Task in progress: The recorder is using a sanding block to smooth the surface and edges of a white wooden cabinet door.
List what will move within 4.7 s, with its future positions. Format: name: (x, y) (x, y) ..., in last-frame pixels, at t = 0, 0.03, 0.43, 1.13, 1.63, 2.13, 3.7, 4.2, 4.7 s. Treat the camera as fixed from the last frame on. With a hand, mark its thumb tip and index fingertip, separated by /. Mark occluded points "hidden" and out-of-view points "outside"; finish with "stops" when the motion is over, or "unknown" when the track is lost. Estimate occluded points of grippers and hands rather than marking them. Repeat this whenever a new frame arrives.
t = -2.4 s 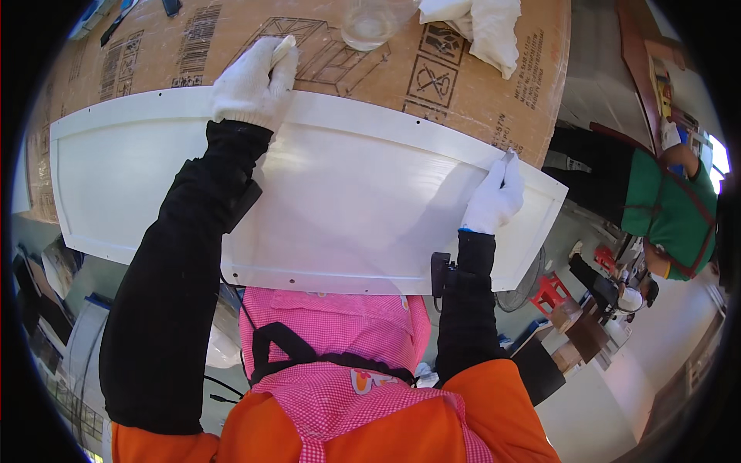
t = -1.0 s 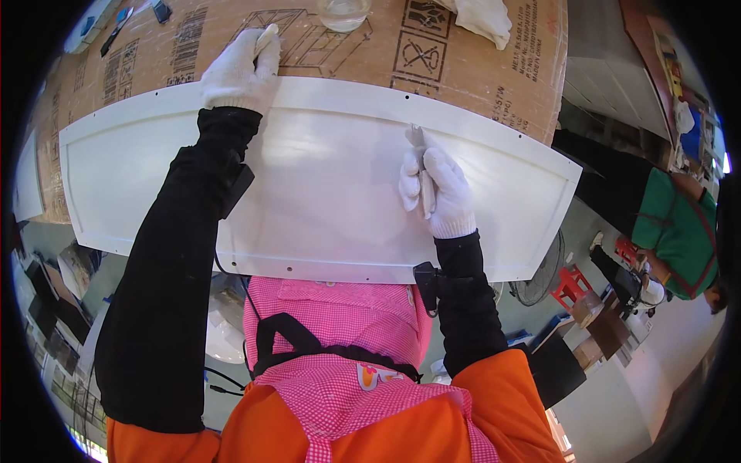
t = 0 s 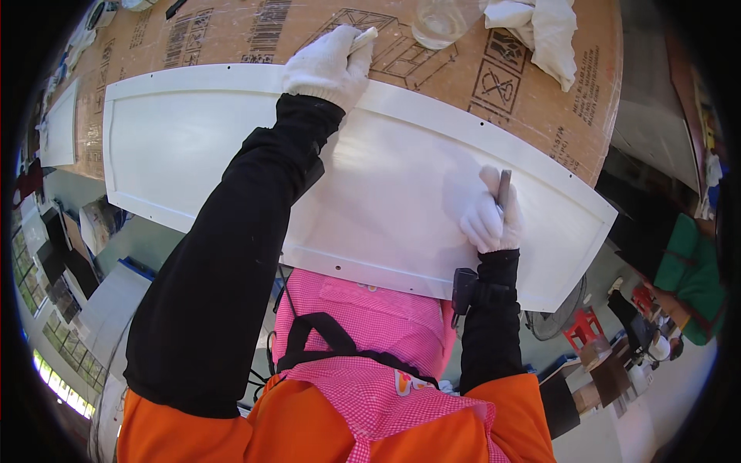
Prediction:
thin metal scraper blade: (504, 188) (502, 184) (487, 179) (516, 297) (550, 310) (513, 293) (432, 269) (513, 299) (409, 256)
small folded whitish sanding pad: (365, 38) (366, 39) (341, 35) (290, 6) outside outside hidden (346, 4) (332, 0)
left hand: (373, 41)/(359, 40) (376, 42)/(361, 42) (355, 39)/(335, 43) (320, 15)/(298, 15) outside outside (380, 29)/(367, 35) (365, 22)/(344, 24) (351, 14)/(331, 22)
right hand: (516, 187)/(482, 169) (514, 183)/(481, 163) (498, 179)/(460, 167) (509, 305)/(527, 294) (543, 314)/(557, 309) (504, 303)/(521, 293) (422, 283)/(436, 272) (500, 300)/(516, 295) (407, 271)/(418, 262)

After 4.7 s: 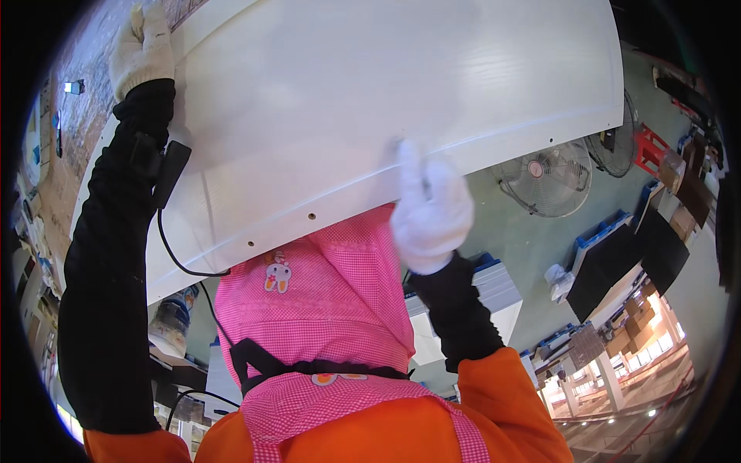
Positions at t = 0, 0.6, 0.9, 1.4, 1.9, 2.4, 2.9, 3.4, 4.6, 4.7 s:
thin metal scraper blade: (399, 147) (421, 154) (219, 236) (269, 221) (344, 202) (437, 183) (221, 235) (498, 154) (182, 226) (187, 242)
small folded whitish sanding pad: (135, 21) (108, 66) (99, 87) (87, 118) (87, 121) (86, 124) (86, 129) (85, 138) hidden hidden
left hand: (156, 11)/(156, 30) outside/(175, 2) outside/(175, 3) (98, 117)/(101, 117) (99, 115)/(100, 112) (96, 117)/(99, 130) (97, 122)/(98, 130) (95, 127)/(95, 140) (113, 68)/(116, 53) (102, 84)/(105, 67)
right hand: (413, 166)/(415, 146) (427, 177)/(428, 147) (248, 253)/(231, 234) (253, 249)/(237, 233) (257, 252)/(255, 252) (414, 197)/(436, 178) (237, 241)/(236, 245) (486, 170)/(504, 153) (187, 240)/(188, 227) (186, 252)/(187, 239)

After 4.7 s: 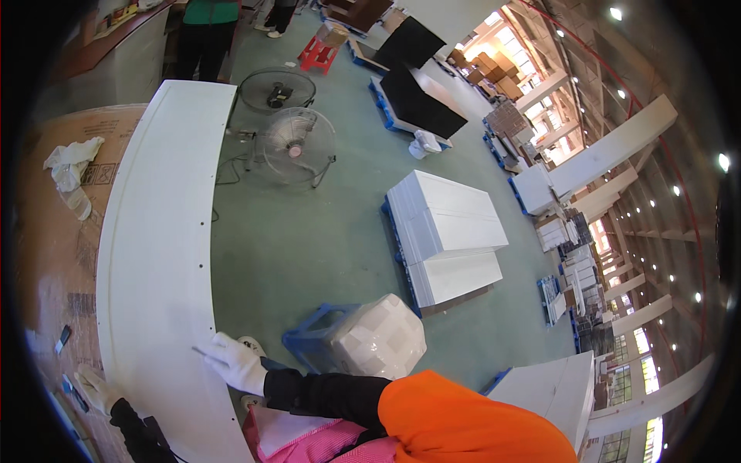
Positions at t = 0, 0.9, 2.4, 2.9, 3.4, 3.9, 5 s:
thin metal scraper blade: (200, 352) (214, 365) (215, 238) (228, 371) outside (217, 372) hidden
left hand: (84, 369)/(79, 367) (144, 460)/outside (143, 462)/outside (141, 458)/outside (141, 453)/outside (139, 458)/outside (131, 446)/(137, 448)
right hand: (209, 363)/(197, 348) (227, 369)/(217, 366) (222, 245)/(215, 234) (269, 440)/(254, 444) (274, 462)/outside (232, 377)/(213, 373) outside

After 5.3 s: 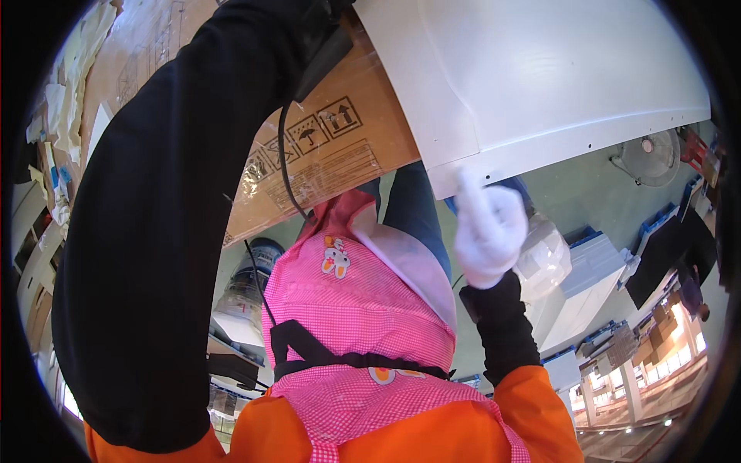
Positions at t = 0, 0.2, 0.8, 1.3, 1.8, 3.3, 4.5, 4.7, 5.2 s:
thin metal scraper blade: hidden (417, 210) (531, 140) (508, 138) (407, 155) (402, 105) (424, 70) (414, 14) (413, 39)
right hand: (461, 203)/(460, 175) (443, 231)/(436, 206) (533, 165)/(538, 134) (520, 161)/(513, 129) (448, 182)/(424, 148) (462, 125)/(427, 87) (473, 86)/(442, 56) (465, 43)/(432, 13) (458, 73)/(423, 45)

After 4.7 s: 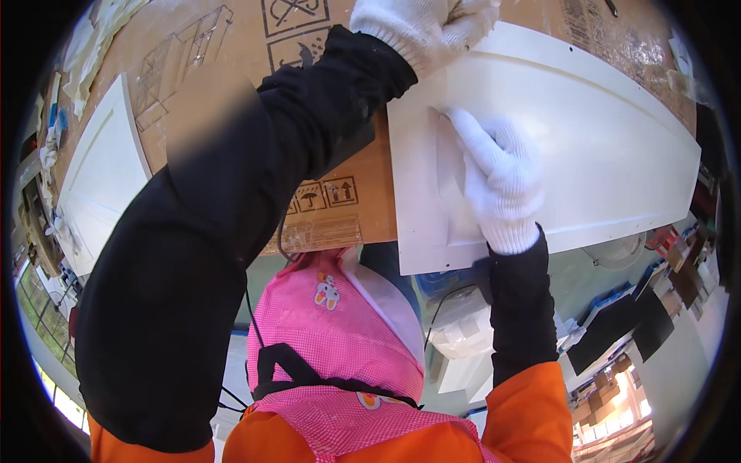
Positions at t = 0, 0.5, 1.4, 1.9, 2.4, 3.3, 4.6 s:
thin metal scraper blade: (441, 112) (431, 135) (454, 260) (491, 243) (448, 241) (493, 234) (479, 241)
left hand: (480, 13)/(470, 24) (484, 12)/(470, 27) (472, 12)/(470, 20) (476, 7)/(470, 11) (486, 4)/(479, 16) (456, 2)/(451, 10) (453, 3)/(442, 17)
right hand: (473, 149)/(457, 119) (458, 174)/(439, 148) (476, 276)/(459, 260) (510, 258)/(505, 234) (490, 253)/(475, 237) (521, 242)/(505, 231) (517, 246)/(501, 236)

